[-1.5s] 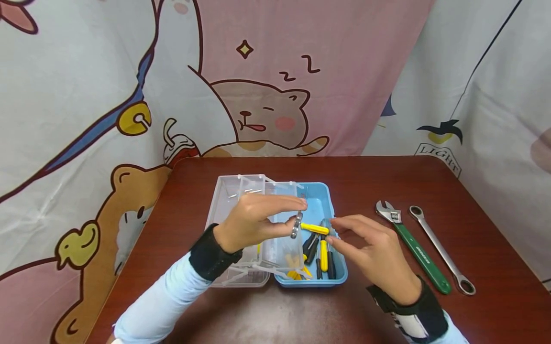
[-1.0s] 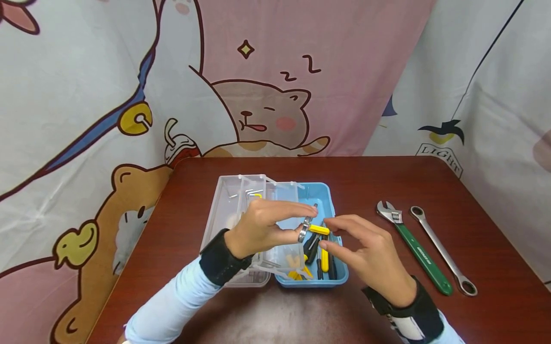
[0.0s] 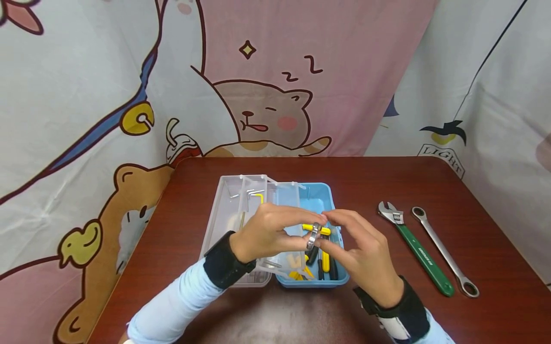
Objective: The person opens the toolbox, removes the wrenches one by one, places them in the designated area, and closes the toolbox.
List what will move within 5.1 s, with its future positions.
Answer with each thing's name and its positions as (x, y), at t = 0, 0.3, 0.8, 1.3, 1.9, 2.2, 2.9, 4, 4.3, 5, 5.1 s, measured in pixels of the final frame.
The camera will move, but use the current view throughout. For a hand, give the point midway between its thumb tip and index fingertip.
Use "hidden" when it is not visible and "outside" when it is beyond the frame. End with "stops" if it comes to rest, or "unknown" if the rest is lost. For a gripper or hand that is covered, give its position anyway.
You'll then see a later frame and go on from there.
silver double open-end wrench: (313, 237) (312, 240) (310, 231) (308, 226) (313, 226) (314, 224) (322, 221) (345, 212) (354, 209) (380, 202) (383, 201)
left hand: (317, 231) (318, 234) (317, 234) (312, 233) (275, 217) (241, 209) (177, 208) (190, 214) (191, 214) stops
right hand: (320, 232) (320, 231) (319, 235) (314, 237) (316, 237) (317, 236) (325, 234) (348, 228) (358, 224) (383, 219) (386, 220)

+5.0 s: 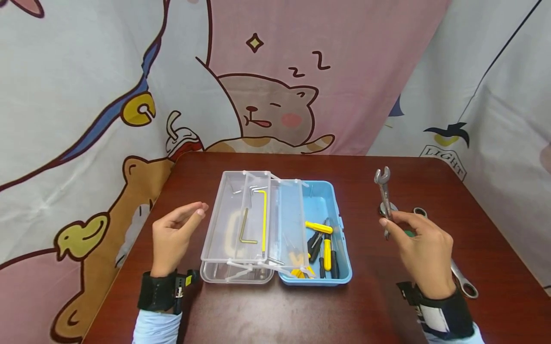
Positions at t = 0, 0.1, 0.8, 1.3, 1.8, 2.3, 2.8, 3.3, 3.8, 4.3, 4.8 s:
silver double open-end wrench: (386, 203) (389, 202) (403, 201) (410, 206) (416, 210) (425, 216) (438, 223) (450, 227) (454, 231) (457, 234) (457, 236)
right hand: (389, 220) (392, 220) (408, 220) (416, 222) (422, 228) (431, 234) (447, 239) (463, 246) (470, 250) stops

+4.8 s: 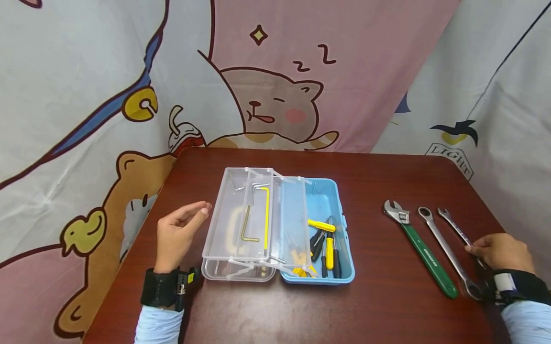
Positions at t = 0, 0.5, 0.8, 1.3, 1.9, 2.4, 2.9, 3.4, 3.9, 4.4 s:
left hand: (202, 210) (207, 213) stops
right hand: (477, 255) (477, 257) (471, 243) (429, 231) (423, 234) (397, 230) (381, 232) (385, 235) stops

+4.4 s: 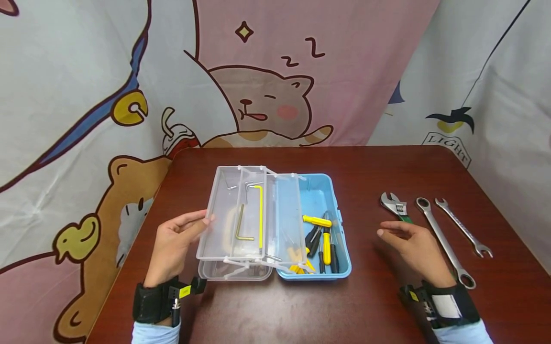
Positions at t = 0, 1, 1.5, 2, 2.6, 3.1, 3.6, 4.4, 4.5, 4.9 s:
blue toolbox with clear lid: (276, 225) (276, 225) (277, 225) (277, 223) (277, 220) (280, 216) (282, 215) (295, 215) (297, 214) (301, 213)
left hand: (203, 218) (204, 236) (206, 238) (205, 234) (202, 227) (224, 223) (239, 229) (264, 236) (270, 236) (287, 238)
right hand: (382, 230) (384, 230) (372, 231) (341, 224) stops

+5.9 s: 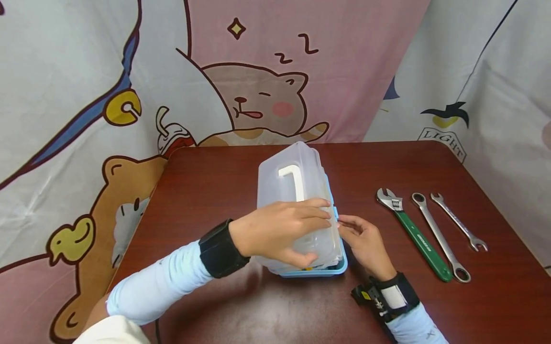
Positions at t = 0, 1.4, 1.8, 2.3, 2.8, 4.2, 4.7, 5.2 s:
left hand: (324, 243) (333, 250) (337, 252) (338, 255) (341, 256) (341, 257) (338, 259) (344, 253)

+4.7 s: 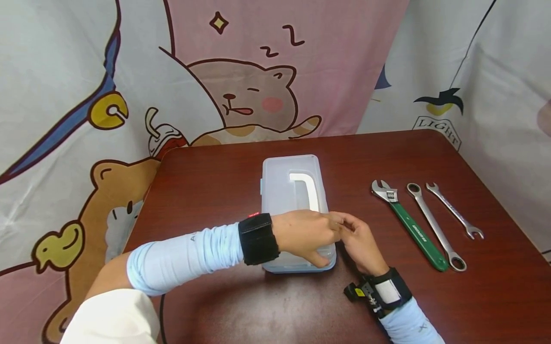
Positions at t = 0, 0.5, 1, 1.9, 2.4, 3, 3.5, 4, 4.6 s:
left hand: (329, 255) (333, 249) (267, 205) (245, 215) (252, 220) (254, 220) stops
right hand: (331, 221) (330, 220) (329, 219) (330, 212) (328, 208) (340, 205) (335, 205) (339, 200) (330, 202)

